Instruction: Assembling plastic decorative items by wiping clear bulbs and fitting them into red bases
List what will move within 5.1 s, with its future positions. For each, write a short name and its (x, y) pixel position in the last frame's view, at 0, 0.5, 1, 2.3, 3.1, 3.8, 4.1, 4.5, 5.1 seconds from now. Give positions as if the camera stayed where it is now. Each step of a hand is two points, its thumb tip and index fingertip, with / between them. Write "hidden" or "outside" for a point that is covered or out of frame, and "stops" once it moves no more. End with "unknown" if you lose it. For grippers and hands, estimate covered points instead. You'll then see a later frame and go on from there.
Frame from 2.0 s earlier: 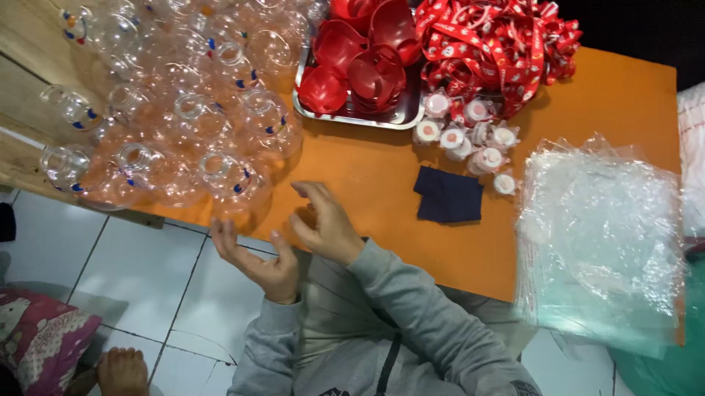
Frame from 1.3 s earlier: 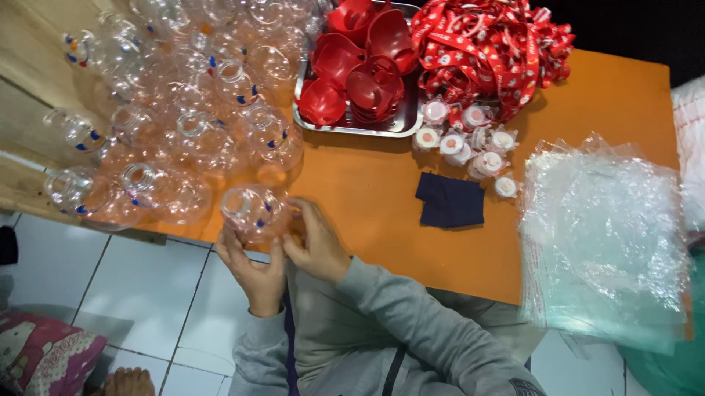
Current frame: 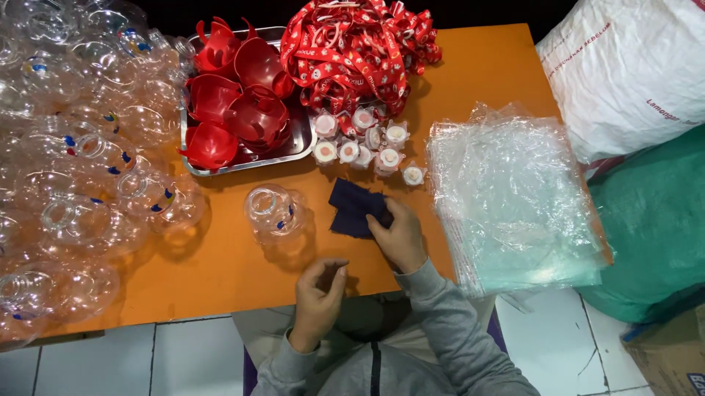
clear plastic snowman-shaped bottle: (275, 212) (275, 212) (275, 212) (275, 212) (275, 212) (312, 227) (305, 216) (323, 222) (339, 226)
navy blue wiping cloth: (359, 209) (353, 236) (360, 240) (353, 255) (372, 222) (316, 193) (325, 228) (318, 186) (326, 193)
left hand: (342, 267)/(348, 262) (332, 246)/(342, 247) (345, 242)/(352, 234) (353, 234)/(353, 236) (310, 253)/(286, 245) (334, 240)/(310, 216) (311, 223)/(302, 210) (338, 231)/(332, 217) (335, 232)/(322, 212)
right hand: (368, 215)/(377, 217) (363, 263)/(368, 247) (376, 240)/(365, 229) (355, 271)/(348, 253) (383, 227)/(379, 218) (327, 231)/(322, 199) (298, 308)/(320, 236) (330, 232)/(330, 189) (329, 226)/(334, 186)

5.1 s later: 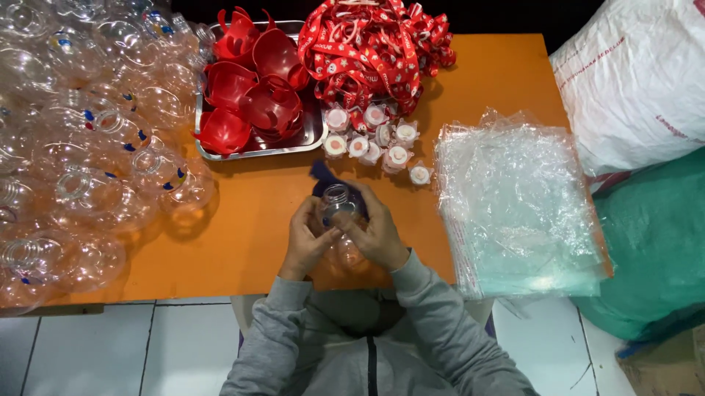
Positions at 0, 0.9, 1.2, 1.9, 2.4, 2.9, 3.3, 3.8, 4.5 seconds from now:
clear plastic snowman-shaped bottle: (344, 222) (337, 215) (333, 225) (326, 215) (336, 216) (336, 222) (336, 217) (336, 223) (330, 222)
navy blue wiping cloth: (334, 188) (351, 181) (336, 200) (320, 233) (361, 218) (361, 206) (338, 233) (354, 201) (349, 215)
left hand: (339, 228)/(328, 208) (333, 213)/(336, 213) (329, 221)/(324, 187) (323, 218)/(306, 185) (328, 220)/(315, 187) (329, 224)/(320, 187) (324, 223)/(311, 188) (322, 227)/(324, 195) (323, 220)/(314, 190)
right hand: (334, 220)/(342, 182) (335, 220)/(355, 179) (323, 251)/(336, 203) (311, 281)/(324, 237) (342, 247)/(354, 222) (365, 228)/(357, 209) (328, 268)/(337, 237) (366, 213)/(354, 210) (346, 246)/(349, 222)

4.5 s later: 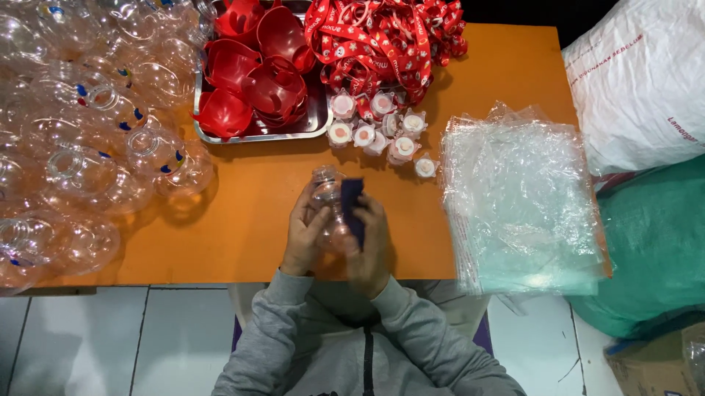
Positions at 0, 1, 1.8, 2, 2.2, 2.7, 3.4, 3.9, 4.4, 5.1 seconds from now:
clear plastic snowman-shaped bottle: (332, 212) (317, 198) (315, 202) (323, 205) (335, 215) (346, 213) (343, 207) (330, 205) (331, 204) (341, 231)
navy blue wiping cloth: (352, 207) (351, 198) (332, 192) (319, 209) (339, 203) (356, 221) (357, 200) (352, 208) (356, 190) (365, 216)
left hand: (325, 210)/(315, 178) (296, 189)/(318, 180) (297, 193)/(318, 179) (307, 199)/(317, 182) (322, 204)/(323, 182) (315, 200)/(333, 174) (342, 222)/(330, 183) (317, 215)/(311, 179) (338, 216)/(312, 177) (333, 244)/(335, 199)
right hand: (349, 238)/(352, 214) (316, 240)/(351, 193) (328, 230)/(340, 189) (330, 227)/(323, 208) (361, 206)/(347, 201) (383, 206)/(361, 205) (344, 236)/(359, 202) (366, 217)/(359, 192) (357, 220)/(361, 191) (367, 245)/(367, 213)

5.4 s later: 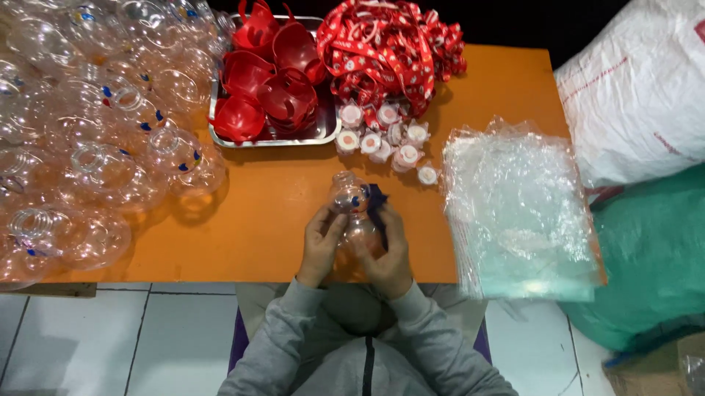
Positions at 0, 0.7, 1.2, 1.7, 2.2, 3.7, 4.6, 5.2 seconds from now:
clear plastic snowman-shaped bottle: (356, 217) (364, 230) (363, 233) (360, 236) (362, 229) (345, 216) (356, 229) (347, 221)
navy blue wiping cloth: (376, 206) (355, 198) (355, 202) (365, 204) (396, 185) (369, 213) (376, 217) (380, 229)
left hand: (343, 218)/(347, 208) (368, 252)/(345, 196) (365, 249)/(342, 183) (363, 252)/(334, 182) (366, 245)/(340, 182) (363, 238)/(348, 208) (339, 217)/(347, 214) (359, 224)/(351, 206)
right hand: (353, 242)/(374, 211) (360, 238)/(356, 195) (357, 224)/(355, 198) (384, 202)/(378, 192) (399, 195)/(405, 183) (372, 217)/(367, 198) (381, 234)/(370, 212) (363, 269)/(373, 234)

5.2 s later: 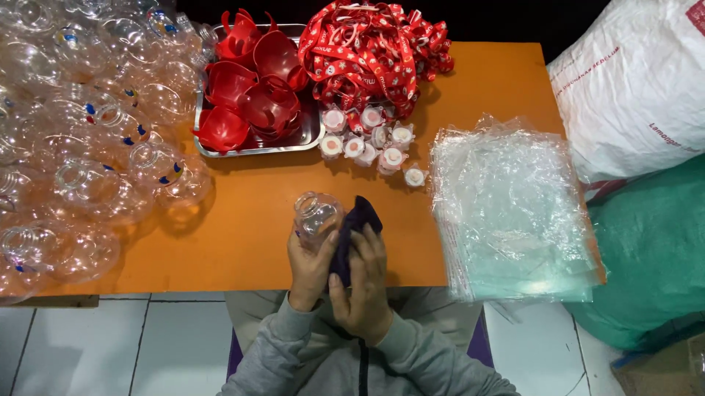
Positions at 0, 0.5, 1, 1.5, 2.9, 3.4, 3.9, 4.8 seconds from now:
clear plastic snowman-shaped bottle: (324, 228) (343, 249) (328, 227) (323, 219) (364, 244) (369, 243) (362, 235) (333, 223)
navy blue wiping cloth: (354, 235) (361, 222) (367, 214) (343, 245) (386, 239) (396, 248) (387, 243) (378, 242)
left hand: (336, 230)/(328, 212) (333, 264)/(334, 199) (352, 235)/(310, 211) (313, 225)/(319, 201) (354, 242)/(345, 197) (357, 252)/(353, 217) (367, 247)/(351, 204) (346, 245)/(324, 208)
right hand: (336, 277)/(346, 241) (378, 218)/(352, 212) (367, 251)/(372, 215) (331, 310)/(333, 255) (365, 286)/(387, 227) (357, 294)/(398, 241) (345, 274)/(386, 237) (339, 274)/(349, 243)

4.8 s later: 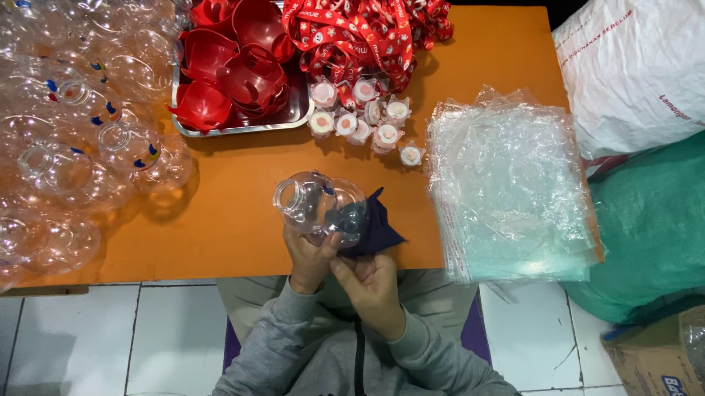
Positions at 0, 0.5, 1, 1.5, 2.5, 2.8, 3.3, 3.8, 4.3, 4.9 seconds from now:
clear plastic snowman-shaped bottle: (324, 208) (332, 213) (329, 208) (344, 228) (364, 206) (354, 202) (351, 196) (355, 215) (353, 204) (344, 221)
navy blue wiping cloth: (372, 228) (356, 207) (337, 235) (372, 224) (402, 208) (387, 205) (342, 221) (376, 177) (379, 177) (360, 181)
left hand: (339, 231)/(314, 191) (342, 229)/(339, 202) (318, 213)/(330, 206) (317, 221)/(341, 191) (369, 261)/(310, 172) (375, 242)/(330, 182) (335, 214)/(329, 181) (376, 251)/(343, 198) (324, 230)/(330, 183) (307, 202)/(340, 202)
right hand: (332, 262)/(342, 229) (336, 245)/(348, 195) (312, 281)/(331, 231) (333, 275)/(360, 203) (374, 214)/(383, 195) (383, 215)/(384, 193) (330, 242)/(335, 214) (384, 196)/(380, 160) (391, 189)/(379, 172) (381, 197)/(358, 187)

